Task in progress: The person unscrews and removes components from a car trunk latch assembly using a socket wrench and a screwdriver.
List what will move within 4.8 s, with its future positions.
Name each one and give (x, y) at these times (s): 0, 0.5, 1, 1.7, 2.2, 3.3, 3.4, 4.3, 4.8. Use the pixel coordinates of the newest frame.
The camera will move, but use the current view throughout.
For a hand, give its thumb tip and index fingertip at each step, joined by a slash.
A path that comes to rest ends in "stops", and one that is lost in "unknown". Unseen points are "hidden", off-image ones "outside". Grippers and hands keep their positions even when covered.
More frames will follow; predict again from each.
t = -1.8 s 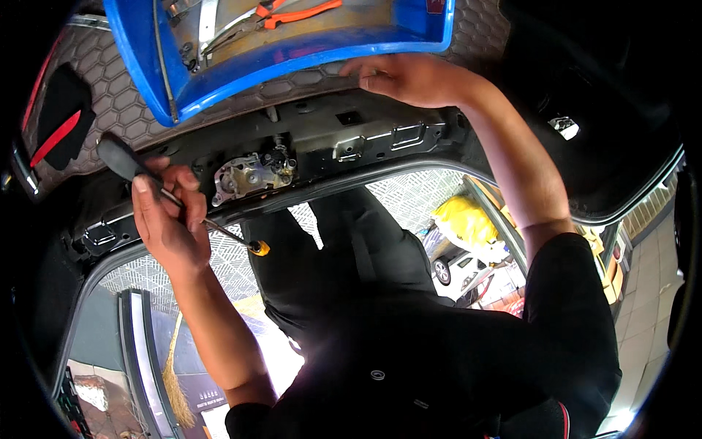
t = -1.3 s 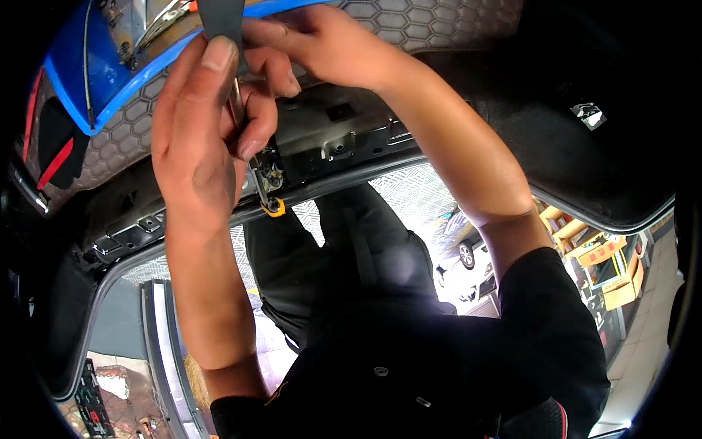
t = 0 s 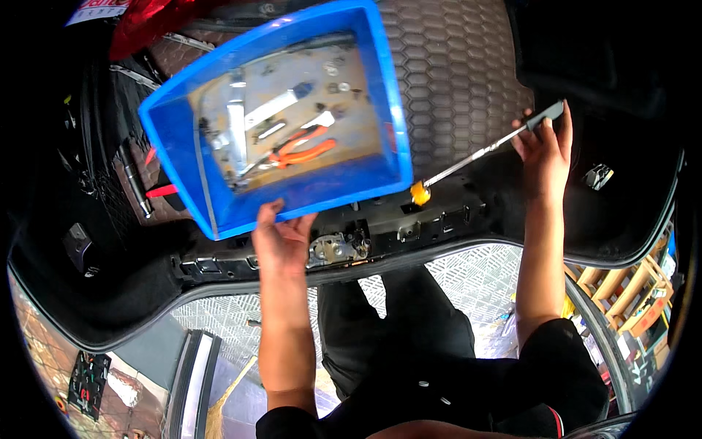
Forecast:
blue plastic tool bin: (283, 119) (186, 154) (194, 160) (245, 165) stops
long black-handled screwdriver with yellow-taped socket: (488, 149) (451, 122) (416, 139) (418, 136) (404, 155) (419, 150) (420, 149) (417, 140) (417, 141)
left hand: (272, 198)/(279, 192) (188, 212)/(193, 198) (184, 212)/(198, 198) (296, 236)/(267, 224) (310, 228)/(293, 216) (320, 226)/(314, 213) (320, 226)/(315, 214) (316, 218)/(310, 221) (319, 217)/(310, 220)
right hand: (545, 118)/(557, 101) (489, 67)/(502, 45) (414, 80)/(416, 49) (414, 79)/(421, 50) (394, 120)/(394, 87) (406, 98)/(402, 90) (404, 97)/(401, 89) (404, 95)/(397, 81) (405, 87)/(392, 79)

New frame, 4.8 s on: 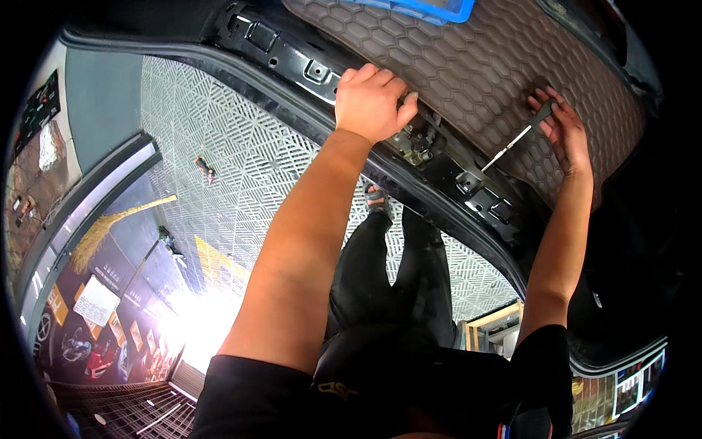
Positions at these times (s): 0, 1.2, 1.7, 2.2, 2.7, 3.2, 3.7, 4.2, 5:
right hand: (555, 99)/(547, 85) (552, 95)/(545, 84) (562, 97)/(546, 86) (550, 95)/(544, 85) (554, 100)/(545, 87) (550, 98)/(543, 85) (547, 96)/(543, 86) (555, 93)/(543, 79) (539, 91)/(534, 83)

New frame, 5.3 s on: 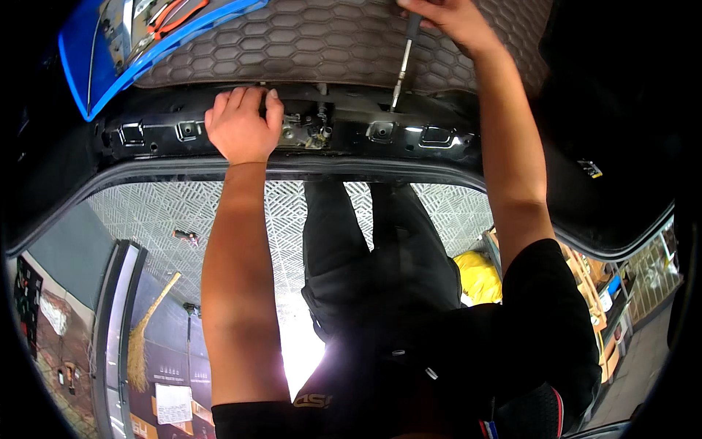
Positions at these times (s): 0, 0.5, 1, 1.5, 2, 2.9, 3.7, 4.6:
left hand: (270, 92)/(263, 90) (261, 97)/(255, 91) (429, 31)/(416, 19) (419, 20)/(419, 23) (412, 27)/(406, 29) (401, 26)/(408, 36) (401, 22)/(415, 37) (428, 21)/(414, 30)

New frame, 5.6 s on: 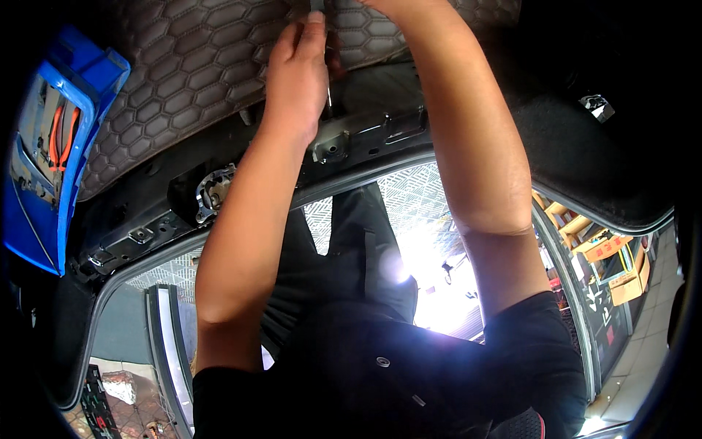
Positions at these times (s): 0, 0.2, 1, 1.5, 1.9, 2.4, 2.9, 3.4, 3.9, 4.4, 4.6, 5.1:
long black-handled screwdriver with yellow-taped socket: (325, 53) (322, 50) (315, 37) (308, 38) (304, 37) (322, 50) (331, 29) (346, 138) (390, 134) hidden hidden (36, 176)
left hand: (315, 13)/(332, 24) (314, 19)/(332, 32) (333, 30)/(327, 47) (326, 31)/(316, 51) (321, 34)/(319, 46) (326, 9)/(332, 21) outside (235, 163)/(255, 169) (208, 235)/(189, 221) (121, 219)/(111, 239) (126, 220)/(114, 241) (132, 215)/(118, 236)

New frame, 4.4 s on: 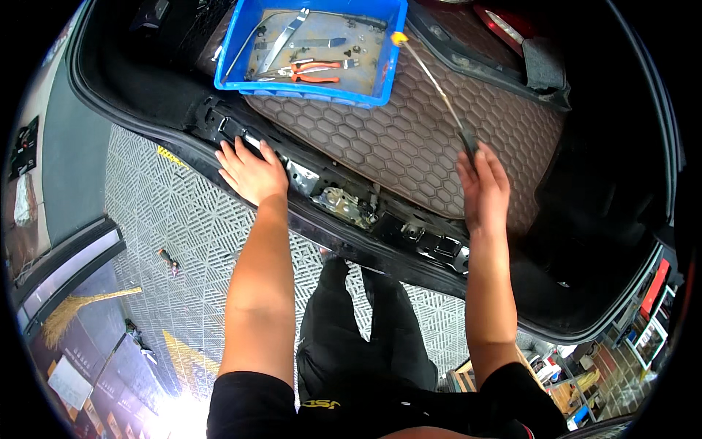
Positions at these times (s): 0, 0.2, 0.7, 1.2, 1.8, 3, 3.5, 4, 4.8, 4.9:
blue plastic tool bin: (311, 49) (311, 49) (311, 49) (326, 60) (400, 297) (459, 420) (490, 405) (530, 379) (596, 295) (598, 292)
long black-handled screwdriver with yellow-taped socket: (443, 97) (397, 50) (302, 56) (332, 60) (419, 312) (457, 428) (490, 411) (531, 383) (598, 306) (600, 302)
right hand: (481, 154)/(476, 145) (443, 89)/(439, 85) (350, 77)/(355, 58) (385, 98)/(393, 97) (417, 389)/(433, 373) outside (457, 438)/(461, 434) (504, 408)/(506, 406) (586, 332)/(588, 328) (587, 332)/(589, 327)

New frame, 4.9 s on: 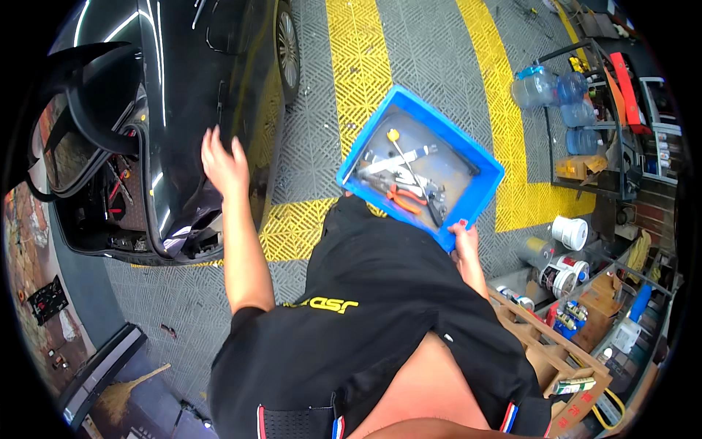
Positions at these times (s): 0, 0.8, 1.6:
blue plastic tool bin: (419, 168) (383, 104) (336, 109)
long black-handled screwdriver with yellow-taped socket: (417, 179) (385, 99) (335, 107)
left hand: (235, 143)/(216, 131) (213, 38)/(210, 24) (208, 36)/(199, 22)
right hand: (453, 228)/(458, 220) (417, 112)/(419, 107) (363, 103)/(364, 97)

